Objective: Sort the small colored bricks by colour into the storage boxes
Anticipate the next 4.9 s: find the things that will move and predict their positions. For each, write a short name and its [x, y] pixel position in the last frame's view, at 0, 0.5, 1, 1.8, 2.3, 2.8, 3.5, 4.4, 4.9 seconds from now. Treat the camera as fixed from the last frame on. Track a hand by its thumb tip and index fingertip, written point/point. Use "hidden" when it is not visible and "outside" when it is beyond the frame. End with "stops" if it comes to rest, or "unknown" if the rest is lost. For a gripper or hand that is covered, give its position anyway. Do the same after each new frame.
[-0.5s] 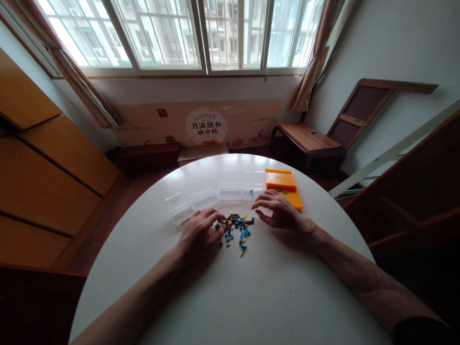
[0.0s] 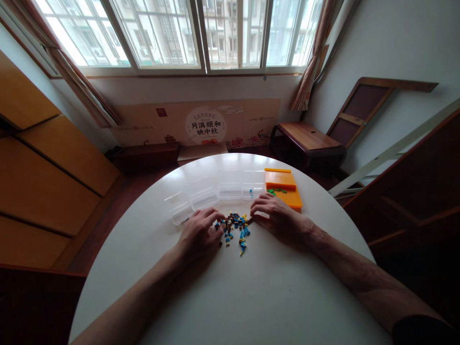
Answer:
small blue brick: [252, 215] [257, 189] [258, 193] hidden hidden hidden hidden hidden hidden
small blue brick: hidden [246, 230] [246, 230] [249, 205] [253, 193] [253, 193] hidden hidden hidden
small blue brick: hidden hidden hidden hidden hidden [242, 230] [257, 191] [256, 191] hidden
left hand: [220, 225]/[224, 223] [219, 226]/[224, 223] [220, 226]/[225, 223] [220, 226]/[225, 223] [221, 225]/[226, 223] [225, 226]/[228, 222] [225, 228]/[228, 226] [227, 228]/[229, 230] [227, 229]/[229, 231]
right hand: [253, 217]/[252, 221] [262, 192]/[257, 190] [252, 229]/[248, 229] [253, 206]/[251, 208] [257, 203]/[252, 204] [247, 234]/[243, 235] [259, 194]/[258, 194] [246, 230]/[244, 234] [260, 194]/[258, 196]

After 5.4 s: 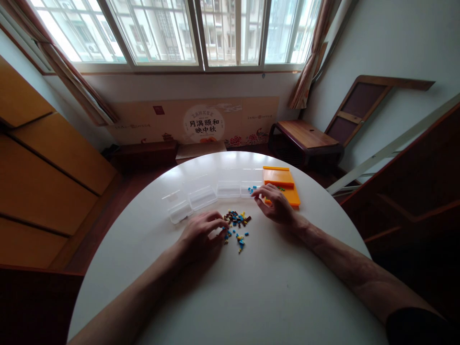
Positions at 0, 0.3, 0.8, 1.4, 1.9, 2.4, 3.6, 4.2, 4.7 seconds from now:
small blue brick: [247, 234] [247, 234] [243, 215] [255, 193] hidden hidden hidden hidden hidden
small blue brick: hidden hidden hidden hidden hidden hidden [236, 224] [243, 207] hidden
right hand: [257, 198]/[253, 200] [250, 232]/[248, 232] [245, 221]/[244, 222] [257, 193]/[255, 194] [256, 197]/[253, 198] [252, 203]/[250, 204] [241, 227]/[237, 228] [246, 208]/[245, 209] [256, 196]/[254, 195]

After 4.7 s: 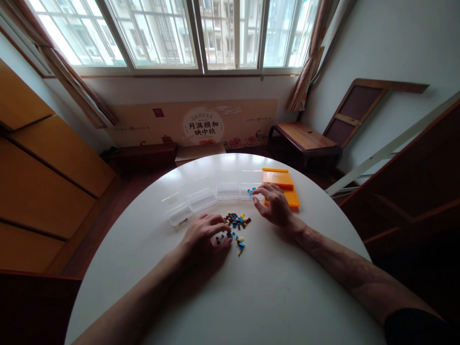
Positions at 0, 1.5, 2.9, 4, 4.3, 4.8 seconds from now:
left hand: [229, 237]/[230, 234] [228, 229]/[229, 229] [224, 238]/[227, 237] [227, 222]/[225, 224] [233, 225]/[232, 227] [236, 228]/[235, 229]
right hand: [256, 198]/[254, 197] [243, 221]/[243, 220] [257, 195]/[256, 194] [244, 220]/[241, 219] [240, 228]/[240, 225] [241, 228]/[240, 228]

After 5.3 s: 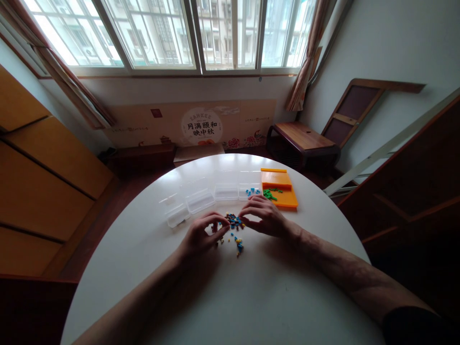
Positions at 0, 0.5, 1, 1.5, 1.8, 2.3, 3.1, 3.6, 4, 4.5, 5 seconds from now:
small blue brick: [239, 217] [253, 192] hidden hidden hidden hidden hidden hidden hidden hidden hidden
small blue brick: hidden hidden hidden hidden hidden hidden [233, 225] [248, 197] hidden hidden hidden
left hand: [228, 227]/[229, 227] [211, 229]/[211, 227] [210, 227]/[213, 228] [210, 226]/[210, 225] [207, 223]/[209, 222] [210, 221]/[208, 223] [230, 227]/[229, 228] [219, 225]/[219, 226] [215, 225]/[216, 223] [213, 225]/[215, 226] [214, 219]/[214, 221]
right hand: [242, 218]/[240, 219] [255, 194]/[257, 196] [255, 197]/[255, 200] [255, 197]/[255, 200] [255, 197]/[255, 200] [255, 198]/[254, 201] [236, 230]/[236, 227] [250, 198]/[250, 199] [256, 194]/[254, 192] [255, 197]/[253, 195] [254, 199]/[251, 198]

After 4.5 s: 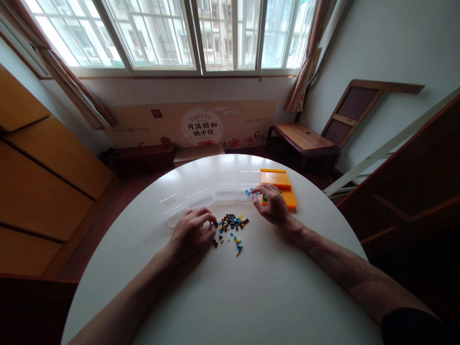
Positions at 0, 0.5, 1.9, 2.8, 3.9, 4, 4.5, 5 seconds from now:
small blue brick: hidden hidden hidden hidden [233, 225] [233, 225] [248, 196] hidden
left hand: [213, 224]/[215, 226] [214, 219]/[214, 221] [213, 222]/[217, 222] [218, 224]/[217, 227] [230, 228]/[231, 229] [230, 227]/[232, 228] [225, 232]/[227, 231] [226, 237]/[230, 236]
right hand: [255, 197]/[252, 196] [253, 200]/[250, 198] [257, 191]/[256, 192] [254, 196]/[252, 197] [235, 228]/[235, 228] [236, 228]/[236, 227] [250, 197]/[251, 200] [254, 195]/[253, 195]

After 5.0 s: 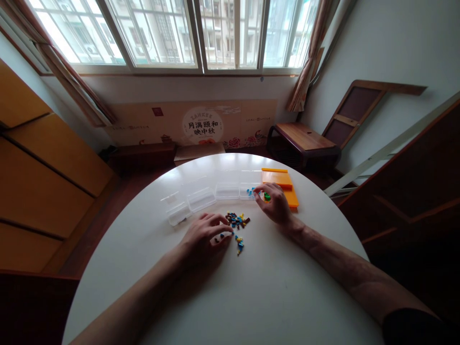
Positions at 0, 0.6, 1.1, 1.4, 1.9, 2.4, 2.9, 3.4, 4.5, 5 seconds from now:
right hand: [256, 194]/[255, 194] [241, 251]/[239, 246] [240, 233]/[236, 233] [240, 227]/[238, 227] [243, 218]/[234, 218] [243, 220]/[237, 219] [240, 222]/[239, 224] [254, 198]/[252, 194] [249, 201]/[249, 201] [242, 222]/[239, 222]

